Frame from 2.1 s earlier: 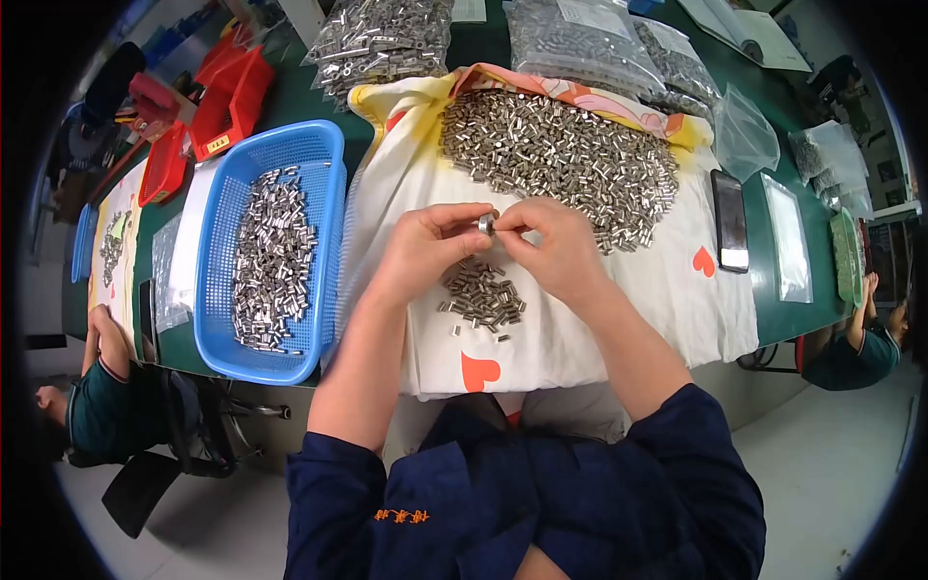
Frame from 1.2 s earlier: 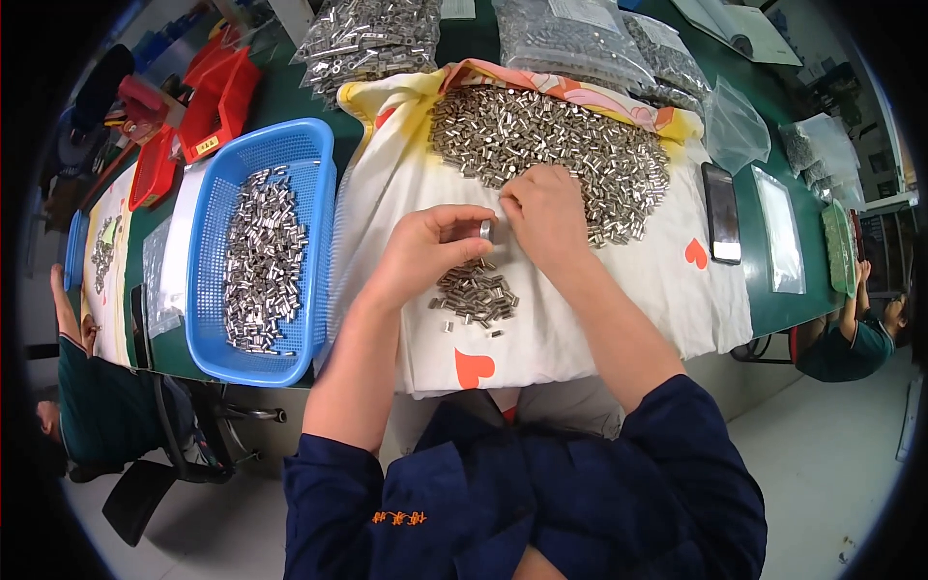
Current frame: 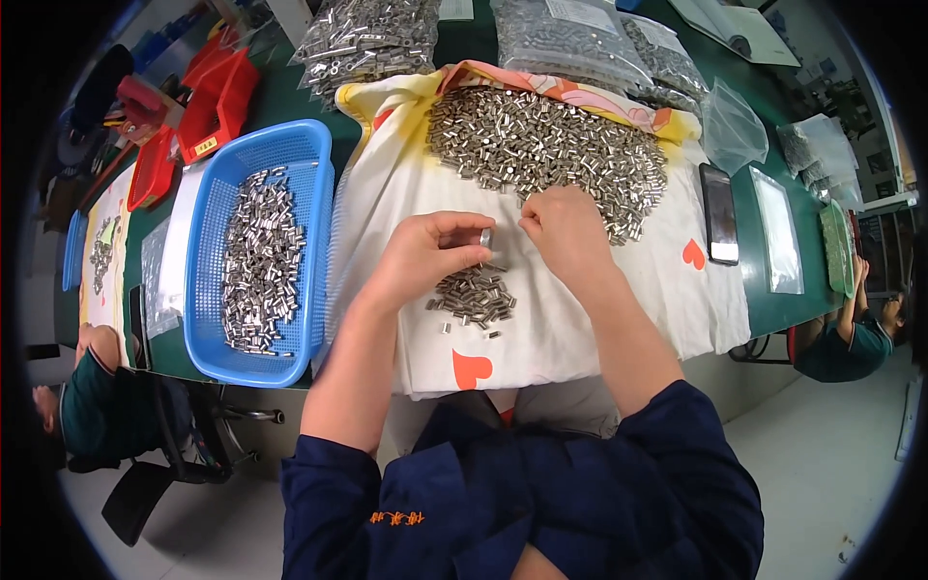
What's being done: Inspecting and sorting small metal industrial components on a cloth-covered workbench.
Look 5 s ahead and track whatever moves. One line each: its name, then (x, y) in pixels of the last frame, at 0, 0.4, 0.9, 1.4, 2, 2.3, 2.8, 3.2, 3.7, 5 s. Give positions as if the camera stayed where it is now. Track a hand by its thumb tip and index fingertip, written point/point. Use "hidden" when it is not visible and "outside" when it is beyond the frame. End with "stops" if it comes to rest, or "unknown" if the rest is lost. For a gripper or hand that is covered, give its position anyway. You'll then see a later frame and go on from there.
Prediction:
silver ring gauge: (486, 238) (479, 222) (481, 224) (487, 245) (477, 219) (475, 223) (484, 240) (481, 227) stops
left hand: (479, 257)/(488, 227) (476, 236)/(480, 207) (478, 240)/(481, 214) (482, 265)/(490, 236) (474, 235)/(478, 207) (476, 238)/(476, 213) (477, 259)/(486, 229) (479, 245)/(484, 219) (477, 239)/(477, 212) (477, 238)/(479, 211)
right hand: (528, 223)/(534, 218) (510, 219)/(504, 217) (497, 234)/(495, 223) (539, 201)/(535, 190) (497, 229)/(495, 223) (493, 232)/(495, 228) (528, 209)/(528, 200) (518, 207)/(519, 201) (492, 231)/(494, 222) (498, 233)/(500, 226)

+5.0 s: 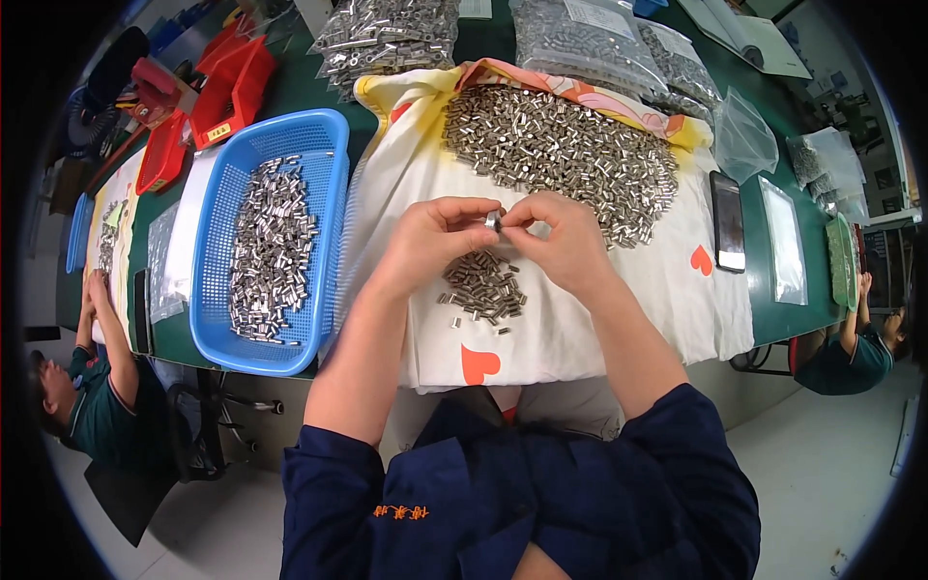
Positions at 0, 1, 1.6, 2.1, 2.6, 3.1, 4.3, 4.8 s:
silver ring gauge: (493, 220) (500, 237) (492, 219) (500, 242) (491, 217) (490, 218) (491, 217) (498, 233)
left hand: (491, 233)/(494, 207) (499, 254)/(503, 229) (490, 234)/(492, 208) (500, 257)/(505, 230) (489, 234)/(493, 207) (491, 234)/(492, 207) (490, 233)/(492, 205) (497, 245)/(499, 219)
right hand: (512, 230)/(514, 223) (523, 203)/(527, 198) (510, 230)/(514, 222) (544, 203)/(544, 195) (530, 213)/(528, 207) (509, 230)/(509, 221) (507, 228)/(510, 224) (533, 207)/(532, 196)

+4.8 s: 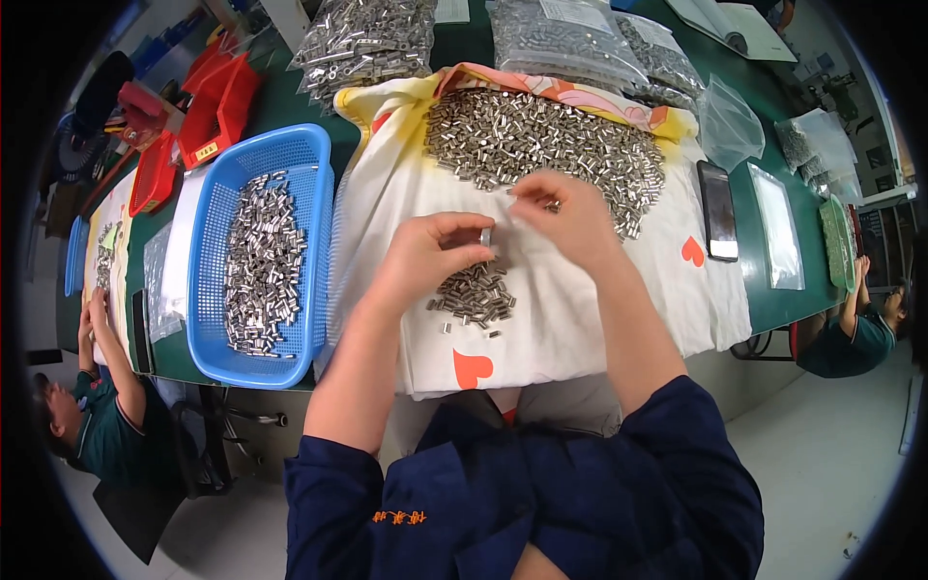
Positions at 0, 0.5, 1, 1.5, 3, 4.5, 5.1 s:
silver ring gauge: (486, 236) (482, 226) (481, 219) (493, 245) (494, 254) (490, 249) (476, 216)
left hand: (485, 248)/(486, 222) (484, 242)/(487, 214) (480, 236)/(480, 209) (490, 265)/(494, 238) (494, 272)/(499, 247) (487, 265)/(493, 238) (474, 231)/(475, 204)
right hand: (520, 208)/(518, 197) (524, 205)/(526, 204) (496, 229)/(500, 221) (524, 190)/(524, 178) (528, 196)/(531, 190) (530, 188)/(530, 179) (498, 223)/(495, 216)

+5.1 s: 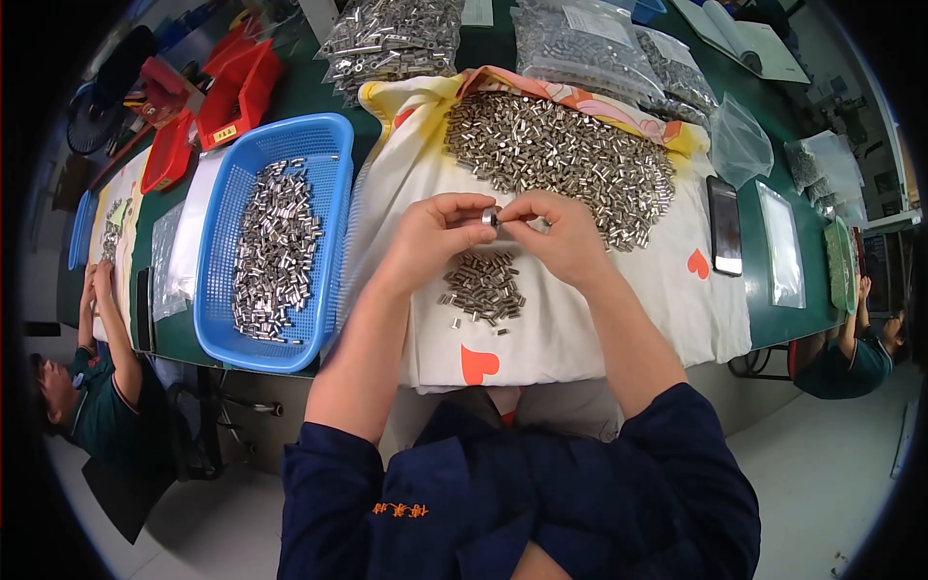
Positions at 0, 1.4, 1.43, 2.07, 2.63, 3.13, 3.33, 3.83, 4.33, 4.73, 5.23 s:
silver ring gauge: (490, 216) (488, 214) (487, 214) (490, 222) (499, 236) (497, 231) (490, 216) (488, 217) (488, 225) (496, 242) (491, 215)
small metal sleeve: hidden (502, 202) (497, 210) (498, 224) hidden hidden hidden hidden hidden hidden hidden
left hand: (488, 230)/(490, 204) (489, 231)/(493, 206) (486, 229)/(490, 204) (488, 234)/(492, 209) (496, 253)/(503, 228) (496, 245)/(501, 220) (488, 230)/(491, 205) (488, 232)/(492, 207) (488, 237)/(493, 212) (490, 263)/(501, 236) (486, 229)/(489, 202)
right hand: (511, 224)/(509, 217) (520, 213)/(516, 208) (514, 218)/(511, 212) (509, 231)/(510, 222) (522, 207)/(521, 205) (521, 206)/(520, 201) (518, 213)/(512, 208) (504, 227)/(504, 213) (503, 230)/(506, 218) (542, 203)/(544, 200) (510, 226)/(507, 218)

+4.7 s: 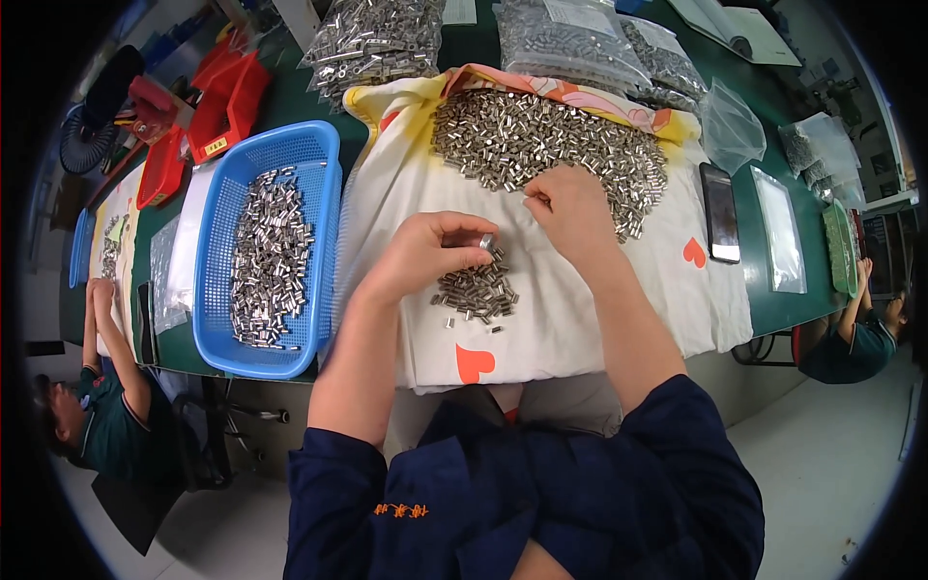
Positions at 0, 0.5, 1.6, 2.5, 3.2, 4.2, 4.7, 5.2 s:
silver ring gauge: (487, 241) (481, 214) (490, 243) (475, 212) (479, 219) (487, 222) (481, 219) (484, 230)
small metal sleeve: hidden hidden hidden hidden hidden (503, 195) (487, 221) hidden
left hand: (482, 261)/(492, 235) (476, 228)/(478, 200) (488, 259)/(495, 233) (474, 227)/(476, 199) (478, 232)/(481, 206) (485, 240)/(490, 211) (479, 234)/(481, 206) (485, 244)/(487, 218)
right hand: (533, 199)/(535, 196) (500, 224)/(497, 215) (512, 196)/(511, 194) (495, 222)/(492, 214) (497, 227)/(498, 223) (515, 201)/(510, 192) (495, 228)/(497, 221) (503, 230)/(500, 219)

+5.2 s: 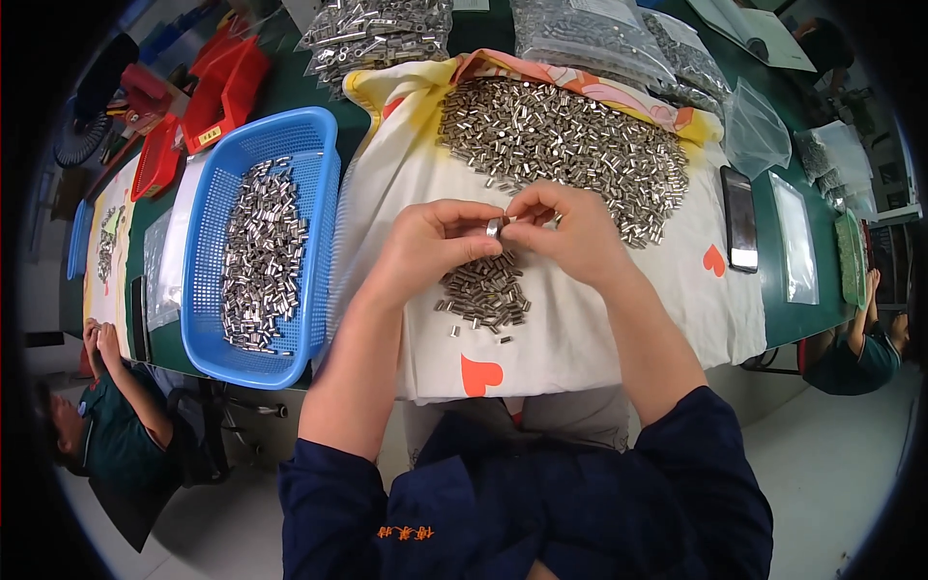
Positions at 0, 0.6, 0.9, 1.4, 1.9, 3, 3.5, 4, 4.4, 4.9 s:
silver ring gauge: (496, 228) (490, 212) (494, 214) (513, 243) (497, 226) (497, 237) (483, 214) (487, 214) (499, 245) (489, 226)
left hand: (496, 244)/(500, 215) (488, 228)/(490, 198) (492, 231)/(494, 202) (507, 260)/(514, 231) (495, 240)/(502, 214) (493, 260)/(500, 230) (483, 227)/(487, 198) (487, 229)/(491, 200) (494, 265)/(504, 236) (486, 247)/(495, 216)
right hand: (517, 229)/(514, 216) (516, 219)/(512, 212) (511, 223)/(511, 218) (523, 201)/(522, 184) (517, 200)/(515, 195) (537, 194)/(533, 185) (521, 211)/(517, 202) (510, 227)/(511, 219) (527, 197)/(528, 189) (523, 200)/(523, 191)

